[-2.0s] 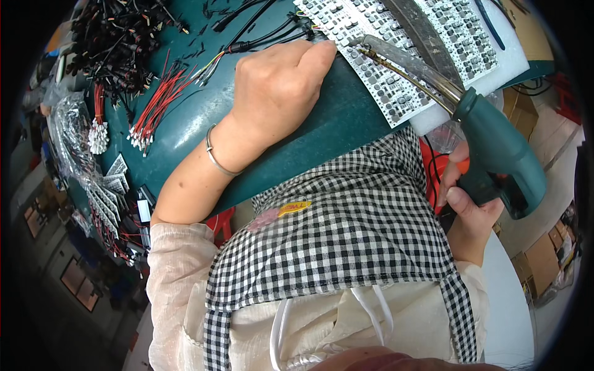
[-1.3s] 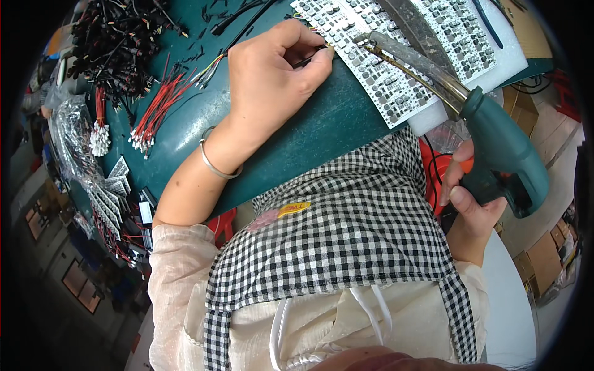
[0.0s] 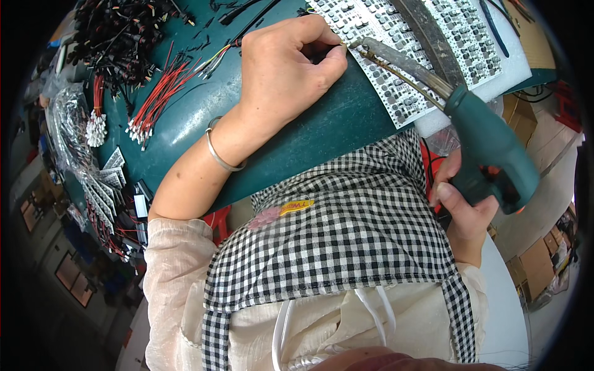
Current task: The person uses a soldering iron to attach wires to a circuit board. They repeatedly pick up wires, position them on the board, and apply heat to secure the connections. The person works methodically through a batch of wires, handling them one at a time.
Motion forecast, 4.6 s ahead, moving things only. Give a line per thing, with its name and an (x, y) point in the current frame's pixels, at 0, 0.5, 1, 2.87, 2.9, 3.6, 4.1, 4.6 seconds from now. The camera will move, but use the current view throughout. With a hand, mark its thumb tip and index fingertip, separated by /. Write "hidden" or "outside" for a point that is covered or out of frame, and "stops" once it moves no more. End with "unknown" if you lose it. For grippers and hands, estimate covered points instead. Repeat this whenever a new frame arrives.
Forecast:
green soldering gun with orange trigger: (480, 128) (512, 117) (517, 114) (497, 47) (494, 46) (489, 51) (500, 53) (507, 52)
short black two-plug connector cable: (317, 53) (318, 52) (314, 55) (299, 67) stops
short black two-plug connector cable: hidden hidden hidden (374, 142) (373, 141) (373, 145) (386, 126) (393, 132)
left hand: (336, 49)/(334, 44) (339, 47)/(332, 42) (337, 60)/(334, 41) (399, 115)/(406, 114) (399, 114)/(405, 114) (403, 113)/(407, 138) (394, 105)/(404, 119) (400, 116)/(407, 102)
right hand: (440, 185)/(458, 145) (475, 181)/(479, 115) (479, 177)/(482, 110) (424, 108)/(451, 45) (422, 108)/(450, 46) (419, 113)/(443, 53) (421, 110)/(452, 50) (433, 103)/(451, 75)

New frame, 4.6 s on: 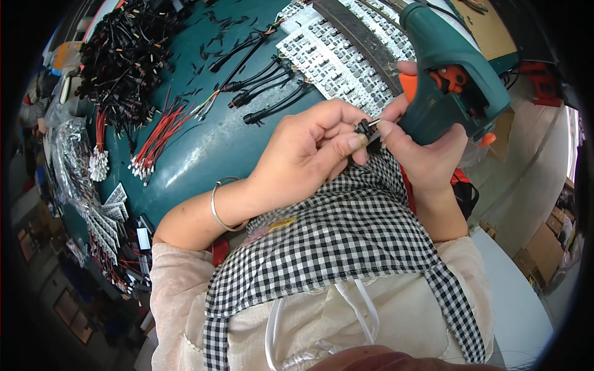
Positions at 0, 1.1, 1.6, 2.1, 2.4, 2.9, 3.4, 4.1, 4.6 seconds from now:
green soldering gun with orange trigger: (443, 54) (432, 57) (432, 53) (448, 53) (431, 50) (471, 70) (464, 126) (445, 122) (463, 113)
short black two-plug connector cable: (357, 148) (350, 124) (349, 123) (345, 120) (350, 132) (304, 110) (307, 88) stops
left hand: (360, 134)/(366, 121) (350, 129)/(349, 113) (350, 127)/(347, 110) (346, 125)/(344, 111) (352, 135)/(352, 123) (324, 115)/(313, 104) (306, 95)/(297, 93) stops
right hand: (386, 117)/(397, 89) (373, 126)/(391, 73) (374, 121)/(391, 70) (395, 111)/(410, 63) (383, 121)/(392, 68) (431, 133)/(433, 82) (442, 189)/(449, 135) (420, 188)/(439, 138) (440, 177)/(445, 130)

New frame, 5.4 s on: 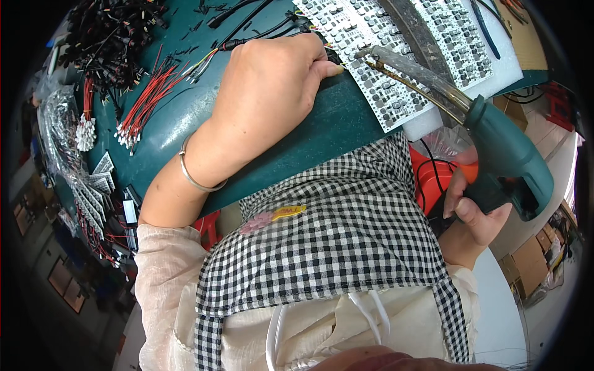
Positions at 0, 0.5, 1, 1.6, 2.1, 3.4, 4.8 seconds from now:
green soldering gun with orange trigger: (496, 136) (484, 134) (480, 137) (506, 130) (505, 151) (472, 151) (489, 155)
short black two-plug connector cable: (331, 57) (332, 56) (333, 56) (330, 55) (321, 64) (321, 69) hidden
left hand: (333, 67)/(321, 61) (326, 66)/(315, 62) (327, 67)/(317, 63) (326, 63)/(314, 59) (337, 69)/(320, 62) (332, 69)/(318, 64) (326, 78)/(315, 76)
right hand: (462, 199)/(476, 143) (444, 202)/(465, 150) (441, 197)/(463, 152) (472, 194)/(483, 134) (471, 209)/(485, 149) (431, 203)/(451, 163) (447, 208)/(464, 157)

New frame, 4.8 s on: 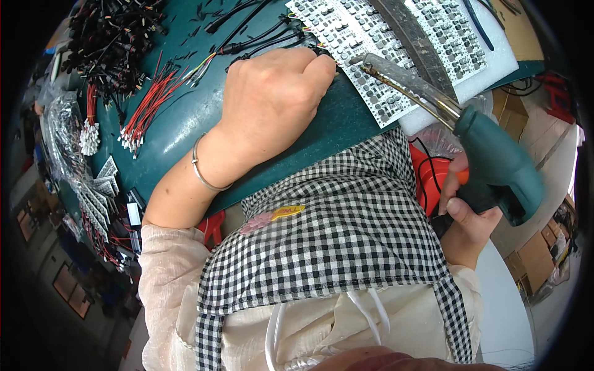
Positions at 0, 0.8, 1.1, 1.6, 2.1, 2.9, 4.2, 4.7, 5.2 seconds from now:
green soldering gun with orange trigger: (487, 147) (479, 138) (511, 134) (507, 117) (509, 97) (520, 72) (472, 49) (479, 69) (478, 50)
short black two-plug connector cable: hidden hidden hidden hidden hidden (323, 129) (367, 133) (363, 118) (358, 111)
left hand: (322, 77)/(311, 75) (325, 79)/(313, 79) (325, 79)/(311, 83) (323, 83)/(310, 80) (146, 13)/(151, 4) (354, 99)/(356, 79) (371, 124)/(380, 126) (360, 111)/(365, 103) (356, 117)/(360, 93)
right hand: (448, 202)/(463, 150) (445, 194)/(461, 147) (474, 197)/(479, 132) (474, 182)/(478, 116) (478, 166)/(478, 101) (433, 139)/(467, 63) (391, 127)/(414, 58) (383, 128)/(419, 59) (386, 112)/(425, 50)

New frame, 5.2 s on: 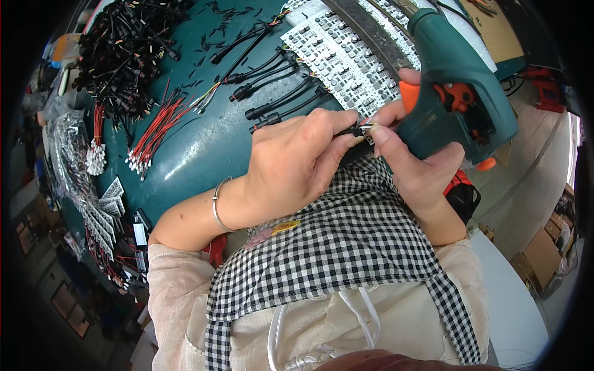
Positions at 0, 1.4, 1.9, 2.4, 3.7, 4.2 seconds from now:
green soldering gun with orange trigger: (447, 63) (441, 61) (502, 139) (477, 158) (487, 145) (482, 155)
short black two-plug connector cable: (347, 132) (364, 157) (325, 106) (329, 100) stops
left hand: (346, 137)/(347, 116) (360, 163)/(362, 146) (323, 115)/(315, 113) (323, 110)/(312, 107) stops
right hand: (372, 130)/(402, 71) (390, 136)/(396, 76) (471, 195)/(476, 130) (445, 213)/(455, 160) (452, 203)/(457, 154) (452, 209)/(460, 154)

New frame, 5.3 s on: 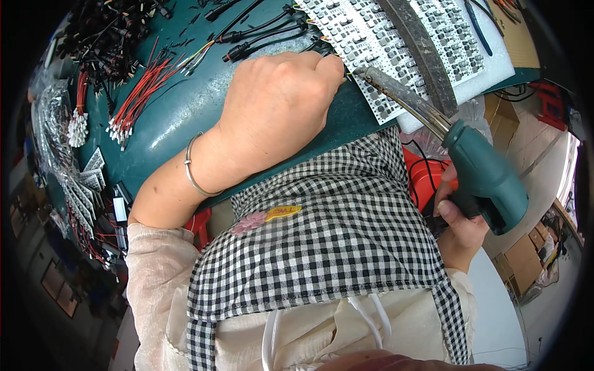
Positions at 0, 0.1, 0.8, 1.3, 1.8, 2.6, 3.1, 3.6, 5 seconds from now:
green soldering gun with orange trigger: (473, 158) (472, 158) (502, 160) (486, 168) (472, 163) (503, 160) (495, 168) (486, 168) (503, 160)
short black two-plug connector cable: hidden hidden (339, 67) (341, 69) (343, 75) (345, 75) (346, 76) (332, 87) hidden
left hand: (329, 81)/(316, 80) (328, 82)/(316, 81) (333, 77)/(320, 76) (341, 82)/(327, 78) (334, 86)/(324, 81) (335, 87)/(324, 83) (341, 82)/(328, 82) (339, 80)/(329, 75) (344, 80)/(328, 78)
right hand: (435, 204)/(456, 165) (435, 205)/(455, 167) (467, 210)/(478, 153) (450, 216)/(464, 164) (436, 208)/(451, 176) (466, 211)/(474, 153) (460, 217)/(469, 163) (450, 214)/(464, 162) (467, 210)/(474, 154)

